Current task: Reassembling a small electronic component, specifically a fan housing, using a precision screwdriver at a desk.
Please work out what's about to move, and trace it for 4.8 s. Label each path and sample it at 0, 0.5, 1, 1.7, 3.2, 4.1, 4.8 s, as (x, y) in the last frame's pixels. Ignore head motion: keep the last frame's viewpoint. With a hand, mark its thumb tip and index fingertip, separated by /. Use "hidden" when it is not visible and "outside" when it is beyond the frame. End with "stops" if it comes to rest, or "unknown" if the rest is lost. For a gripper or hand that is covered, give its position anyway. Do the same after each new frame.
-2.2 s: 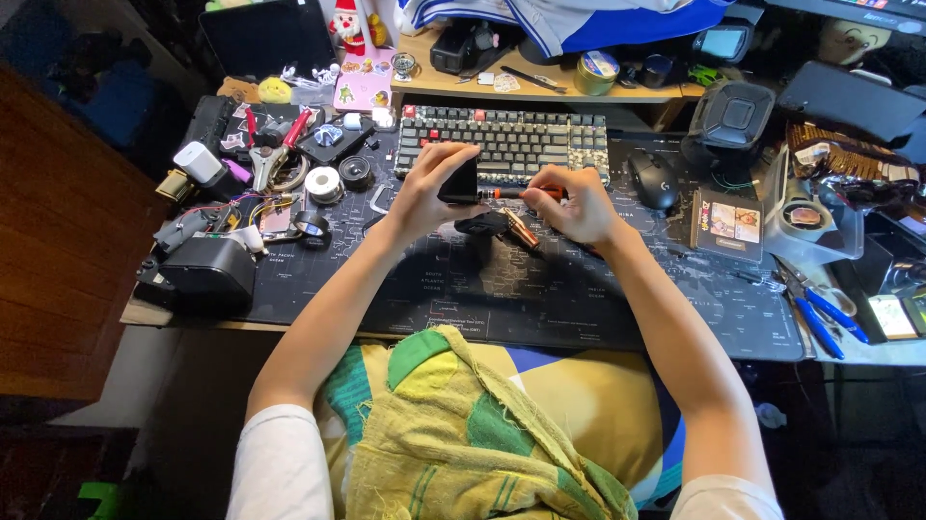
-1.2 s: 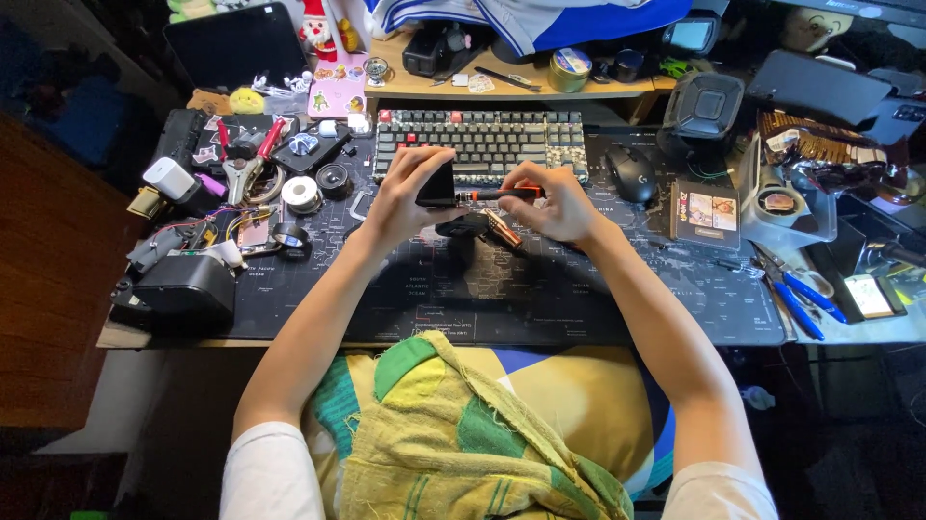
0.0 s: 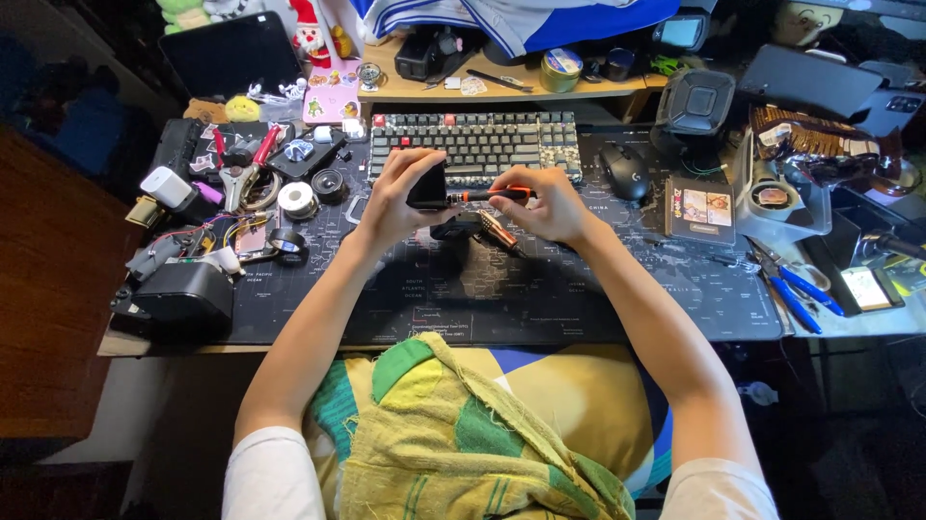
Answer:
orange and black precision screwdriver: (496, 194) (494, 193) (499, 191) (511, 174) (485, 216) (488, 203) (504, 197)
black plastic housing with wired blue battery: (427, 186) (427, 185) (430, 189) (433, 241) (455, 288) (457, 243) (433, 243)
left hand: (457, 208)/(446, 153) (455, 205)/(444, 151) (461, 206)/(452, 156) (455, 251)/(428, 200) (461, 272)/(424, 241) (451, 244)/(427, 199) (358, 163)/(353, 151)
right hand: (491, 197)/(486, 189) (487, 196)/(484, 189) (490, 195)/(490, 189) (504, 200)/(485, 190) (478, 252)/(469, 228) (474, 235)/(473, 215) (482, 214)/(471, 200)

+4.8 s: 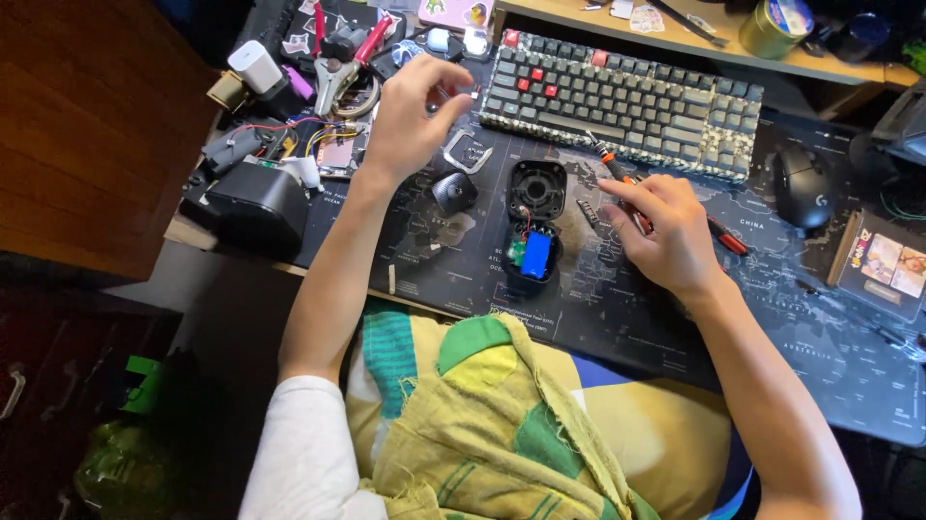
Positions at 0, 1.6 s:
orange and black precision screwdriver: (654, 202) (605, 266)
right hand: (607, 207)/(602, 188) (701, 229)/(698, 226)

